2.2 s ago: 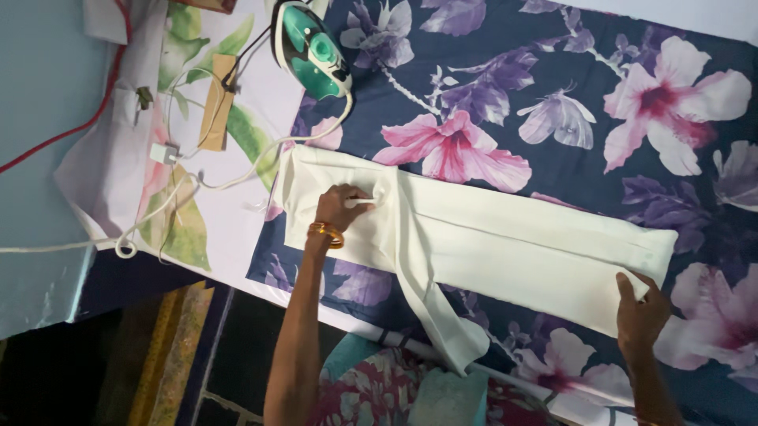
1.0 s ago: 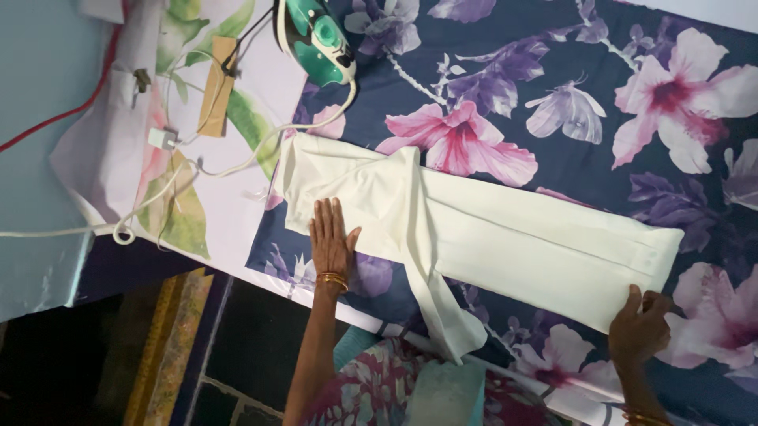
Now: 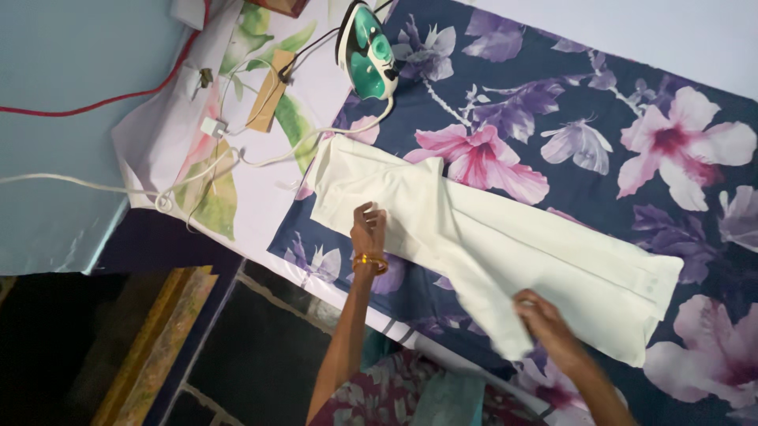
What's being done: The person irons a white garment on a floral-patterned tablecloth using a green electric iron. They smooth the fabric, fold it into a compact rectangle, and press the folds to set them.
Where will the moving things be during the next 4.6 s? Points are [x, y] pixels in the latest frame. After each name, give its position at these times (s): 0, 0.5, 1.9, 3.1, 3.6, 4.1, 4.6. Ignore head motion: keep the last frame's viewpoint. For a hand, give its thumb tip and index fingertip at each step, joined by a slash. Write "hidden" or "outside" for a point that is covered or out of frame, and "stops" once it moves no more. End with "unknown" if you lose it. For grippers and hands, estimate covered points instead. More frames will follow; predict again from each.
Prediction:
white long-sleeved shirt: [486, 243] [485, 252] [485, 249] [498, 251] [496, 248] [489, 243] [479, 229]
left hand: [382, 212]/[370, 204] [385, 227]/[380, 219] [486, 214]/[480, 210] [427, 248]/[438, 231] [368, 226]/[371, 213] [352, 242]/[355, 226] [388, 229]/[382, 200]
right hand: [520, 308]/[514, 310] [633, 331]/[609, 324] [604, 336]/[603, 334] [636, 323]/[646, 301] [627, 332]/[640, 312] [489, 245]/[487, 228] [402, 220]/[402, 183]

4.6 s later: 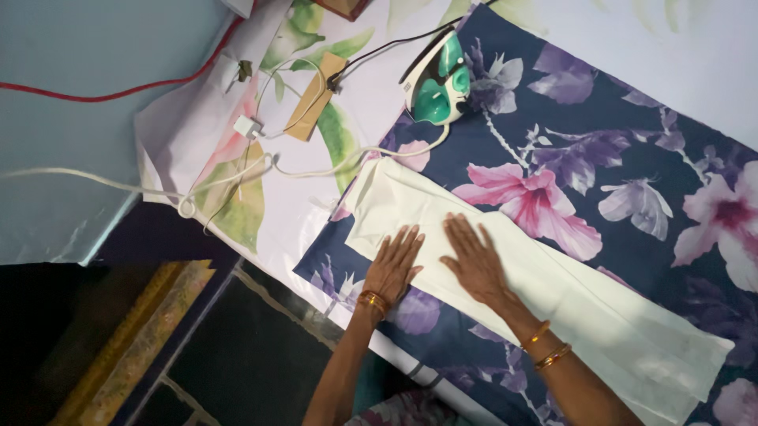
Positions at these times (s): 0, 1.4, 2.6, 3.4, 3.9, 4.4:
white long-sleeved shirt: [521, 284] [496, 264] [518, 279] [541, 286] [555, 292] [539, 286]
green and white electric iron: [438, 80] [455, 71] [421, 258] [490, 259] [510, 246] [508, 263]
left hand: [422, 265]/[421, 233] [359, 214]/[349, 212] [318, 250]/[319, 231] [402, 247]/[391, 212] [403, 243]/[402, 208] [463, 271]/[464, 229]
right hand: [440, 259]/[448, 220] [466, 90]/[473, 77] [396, 271]/[415, 246] [484, 252]/[509, 258] [506, 232]/[534, 236] [507, 248]/[530, 257]

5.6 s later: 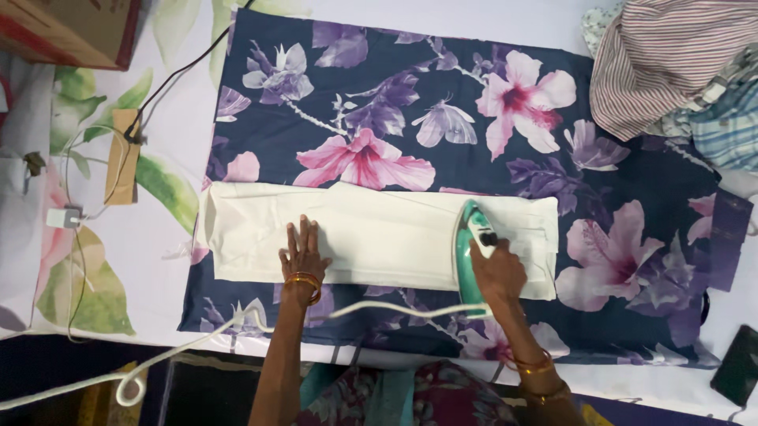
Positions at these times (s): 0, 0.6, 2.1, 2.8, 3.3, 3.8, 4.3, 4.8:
white long-sleeved shirt: [381, 237] [393, 237] [351, 213] [351, 213] [351, 213] [362, 218] [378, 218] [385, 220]
green and white electric iron: [476, 254] [503, 280] [75, 257] [94, 248] [92, 261] stops
left hand: [329, 261]/[314, 221] [333, 261]/[315, 225] [128, 348]/[128, 334] [151, 330]/[158, 321] [202, 271]/[206, 257] [256, 183]/[252, 204] [263, 186]/[251, 197] [264, 196]/[258, 191]
right hand: [472, 244]/[495, 250] [499, 273]/[522, 272] [113, 269]/[99, 243] [114, 259]/[105, 233] [167, 239]/[136, 217] [259, 201]/[263, 192] [274, 190]/[282, 190] [352, 237]/[361, 226]

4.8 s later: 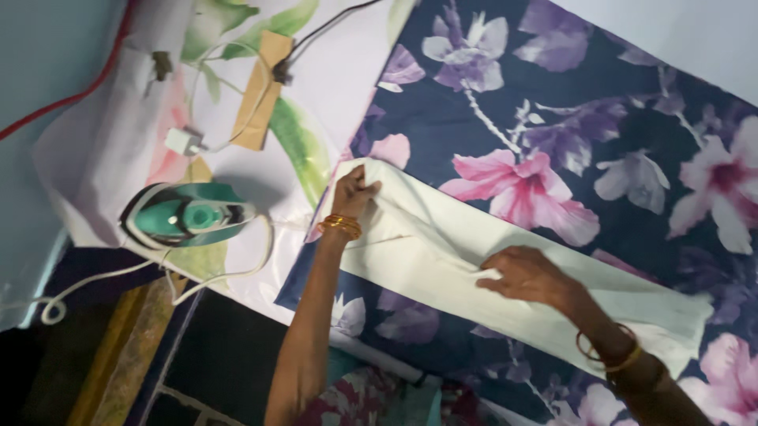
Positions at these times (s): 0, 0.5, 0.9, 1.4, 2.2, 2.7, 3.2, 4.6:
white long-sleeved shirt: [509, 270] [502, 271] [493, 272] [498, 276] [487, 279] [510, 277] [517, 281] [511, 271]
left hand: [380, 186]/[375, 176] [367, 184]/[367, 172] [362, 182]/[361, 172] [376, 174]/[371, 177] [377, 186]/[354, 196] [383, 169]/[374, 168] [385, 163]/[368, 173] [372, 162]/[361, 150]
right hand: [478, 287]/[485, 270] [559, 334]/[568, 303] [535, 383]/[571, 345] [616, 348]/[616, 344] [666, 318]/[672, 331] [706, 310]/[702, 319] [699, 302]/[710, 312] [659, 305]/[693, 294]

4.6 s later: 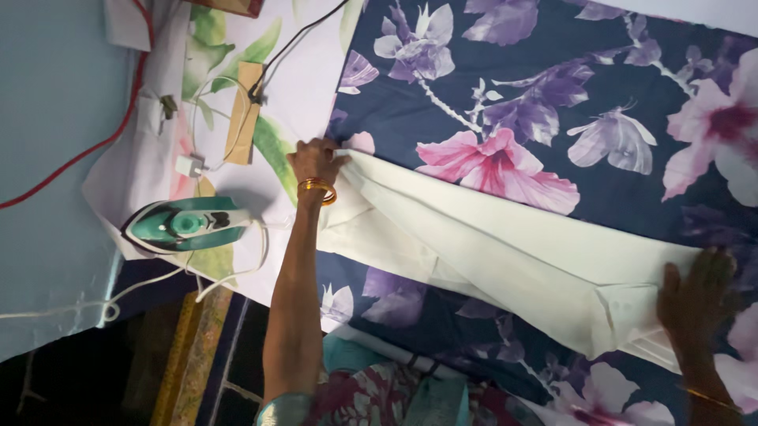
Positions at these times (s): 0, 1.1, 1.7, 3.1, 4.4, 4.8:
white long-sleeved shirt: [503, 248] [494, 257] [498, 253] [507, 263] [498, 297] [493, 298]
left hand: [348, 161]/[336, 151] [394, 212]/[397, 206] [398, 190]/[385, 171] [439, 252]/[443, 240] [429, 292]/[443, 283] [412, 294]/[424, 284]
right hand: [672, 266]/[715, 249] [671, 314]/[667, 296] [693, 297]/[699, 287] [626, 337]/[640, 314] [653, 323]/[638, 318] [663, 303]/[660, 315]

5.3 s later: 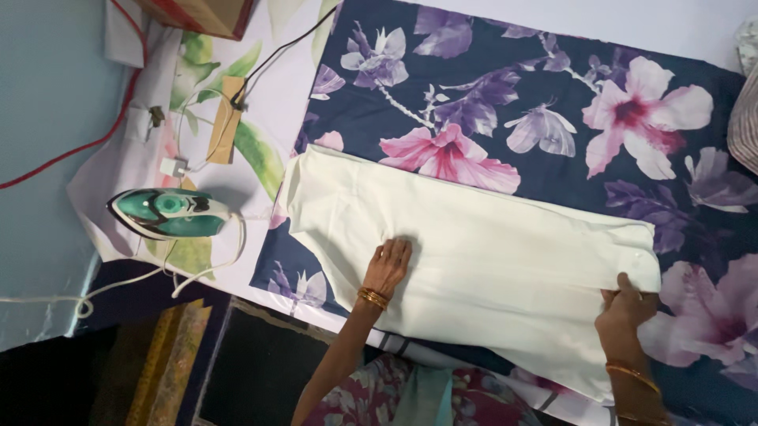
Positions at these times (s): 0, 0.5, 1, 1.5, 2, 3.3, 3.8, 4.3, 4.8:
white long-sleeved shirt: [468, 266] [475, 263] [465, 257] [460, 256] [464, 253] [453, 232] [456, 231] [458, 223] [463, 221]
left hand: [394, 262]/[407, 241] [376, 217]/[385, 190] [379, 214]/[354, 160] [319, 265]/[309, 260] [347, 279]/[336, 278] [393, 233]/[378, 239] [396, 184]/[402, 190] [402, 220]/[406, 214] [400, 223]/[407, 209]
right hand: [620, 274]/[635, 272] [577, 268]/[612, 249] [549, 255]/[584, 229] [528, 377]/[542, 331] [534, 373]/[539, 329] [541, 329]/[561, 294] [592, 298]/[588, 294] [609, 275]/[614, 251] [635, 242]/[628, 224]

